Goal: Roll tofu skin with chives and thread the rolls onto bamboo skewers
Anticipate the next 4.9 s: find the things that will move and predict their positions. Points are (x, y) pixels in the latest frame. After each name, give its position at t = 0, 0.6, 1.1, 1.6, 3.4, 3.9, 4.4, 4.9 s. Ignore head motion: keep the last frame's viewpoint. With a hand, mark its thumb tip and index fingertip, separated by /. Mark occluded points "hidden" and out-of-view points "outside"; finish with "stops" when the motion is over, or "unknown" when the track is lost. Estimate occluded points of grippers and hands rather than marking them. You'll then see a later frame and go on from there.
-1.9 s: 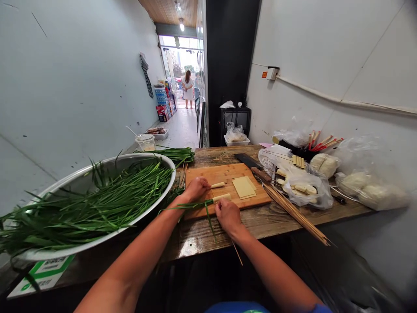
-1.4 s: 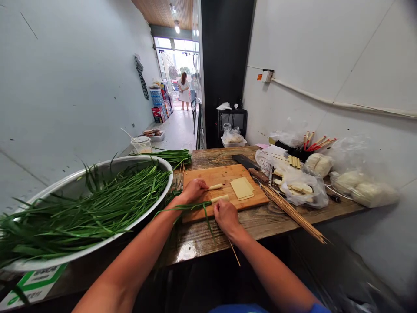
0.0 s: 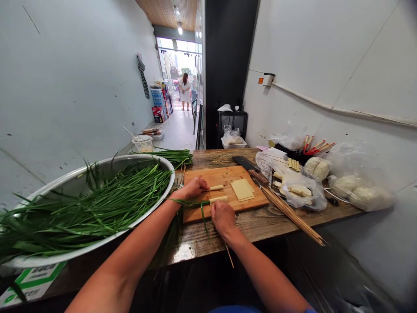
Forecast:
bamboo skewer with tofu chive roll: (218, 200) (217, 199) (216, 196) (214, 193) (219, 176) stops
tofu skin roll with chives: (216, 187) (216, 187) (216, 188) (216, 189) (220, 172) stops
tofu skin sheet: (242, 189) (242, 189) (242, 189) (242, 189) (242, 189) (241, 188) (240, 188) (243, 169)
left hand: (207, 190)/(210, 192) (207, 190)/(210, 192) (206, 190)/(210, 191) (207, 191)/(210, 192) (188, 198)/(192, 197) (216, 211)/(221, 201) (231, 198)/(234, 195) (212, 196)/(215, 187)
right hand: (214, 207)/(215, 209) (214, 204)/(215, 207) (213, 201)/(214, 204) (212, 197)/(213, 200) (225, 189)/(226, 191) (248, 195)/(246, 198) (247, 196)/(247, 199) (245, 165)/(242, 169)

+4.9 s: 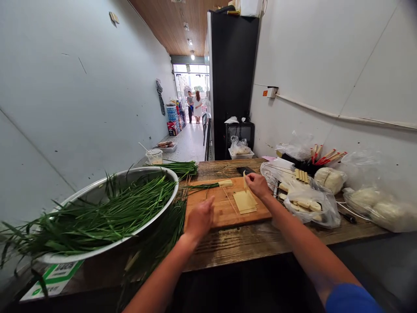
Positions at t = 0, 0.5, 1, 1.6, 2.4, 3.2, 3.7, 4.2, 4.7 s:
tofu skin sheet: (246, 180) (208, 212) stops
small bunch of green chives: hidden hidden hidden hidden (143, 182) (151, 187) (151, 187) (144, 174) (153, 173)
left hand: (212, 207)/(216, 198) (196, 224)/(207, 215) (195, 243)/(200, 231) (150, 276)/(160, 267) (142, 188)/(147, 186) (150, 195)/(144, 198) (148, 192)/(144, 196) (140, 177)/(139, 182) (118, 203)/(113, 207)
right hand: (246, 176)/(244, 180) (213, 226)/(210, 223) (187, 203)/(185, 202) (164, 190)/(163, 190) (149, 181)/(153, 181) (163, 188)/(159, 188) (163, 191)/(160, 192) (156, 177)/(153, 163) (189, 160)/(190, 162)

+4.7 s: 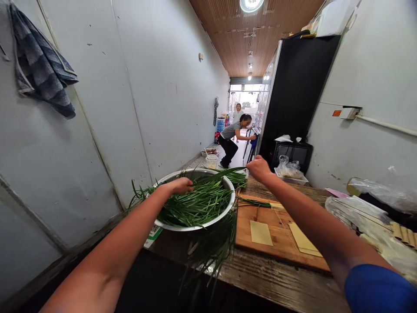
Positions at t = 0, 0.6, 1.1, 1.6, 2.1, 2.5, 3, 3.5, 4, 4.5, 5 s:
small bunch of green chives: (220, 173) (258, 180) (300, 234) (305, 247) (303, 250) (300, 250) (296, 247) (295, 230) (294, 223) (285, 218) (280, 218)
left hand: (192, 190)/(189, 192) (262, 188)/(265, 186) (315, 238)/(310, 244) (332, 258)/(320, 260) (325, 255)/(315, 260) (322, 258)/(310, 263) (302, 254)/(294, 260) (294, 234)/(288, 241) (289, 225)/(280, 231) (284, 223)/(286, 226) (275, 224)/(271, 233)
right hand: (252, 169)/(251, 171) (272, 183)/(272, 188) (347, 244)/(339, 216) (336, 257)/(326, 229) (330, 257)/(322, 231) (327, 260)/(320, 233) (309, 252)/(307, 256) (297, 236)/(299, 240) (302, 231)/(313, 241) (292, 216)/(289, 220) (289, 219)/(283, 221)

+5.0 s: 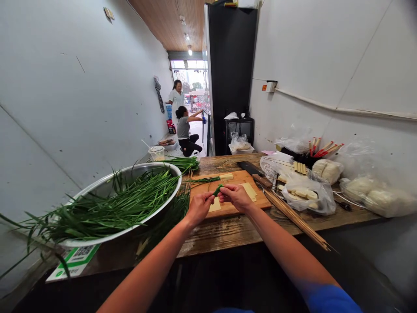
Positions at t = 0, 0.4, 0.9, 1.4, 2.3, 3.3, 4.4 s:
tofu skin sheet: (214, 204) (214, 204) (210, 198) stops
small bunch of green chives: (218, 190) (211, 190) (213, 204) stops
left hand: (214, 197)/(214, 205) (208, 193)/(208, 199) (210, 205)/(212, 208) (210, 208)/(213, 211) (211, 207)/(213, 211) (208, 213)/(208, 216) (210, 212)/(211, 209)
right hand: (222, 188)/(220, 191) (217, 194)/(212, 189) (218, 204)/(217, 205) (218, 207)/(217, 208) (219, 206)/(221, 209) stops

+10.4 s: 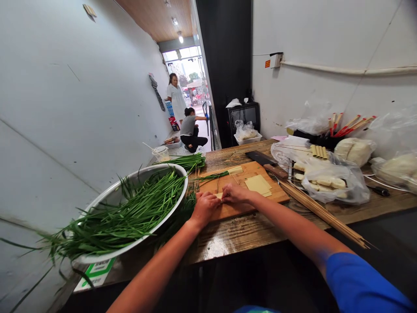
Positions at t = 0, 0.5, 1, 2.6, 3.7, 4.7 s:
bamboo skewer with tofu chive roll: (235, 170) (235, 170) (235, 170) (235, 170) (237, 160) (241, 200)
tofu skin roll with chives: (235, 168) (235, 168) (235, 168) (235, 168) (236, 157) (240, 195)
left hand: (221, 203)/(222, 204) (221, 200)/(221, 205) (220, 200)/(222, 203) (217, 193)/(217, 201) (215, 196)/(218, 196) (216, 195)/(218, 197)
right hand: (223, 201)/(223, 202) (224, 202)/(227, 203) (223, 200)/(226, 200) (221, 196)/(223, 196) (237, 166)/(236, 169) (241, 209)/(246, 214)

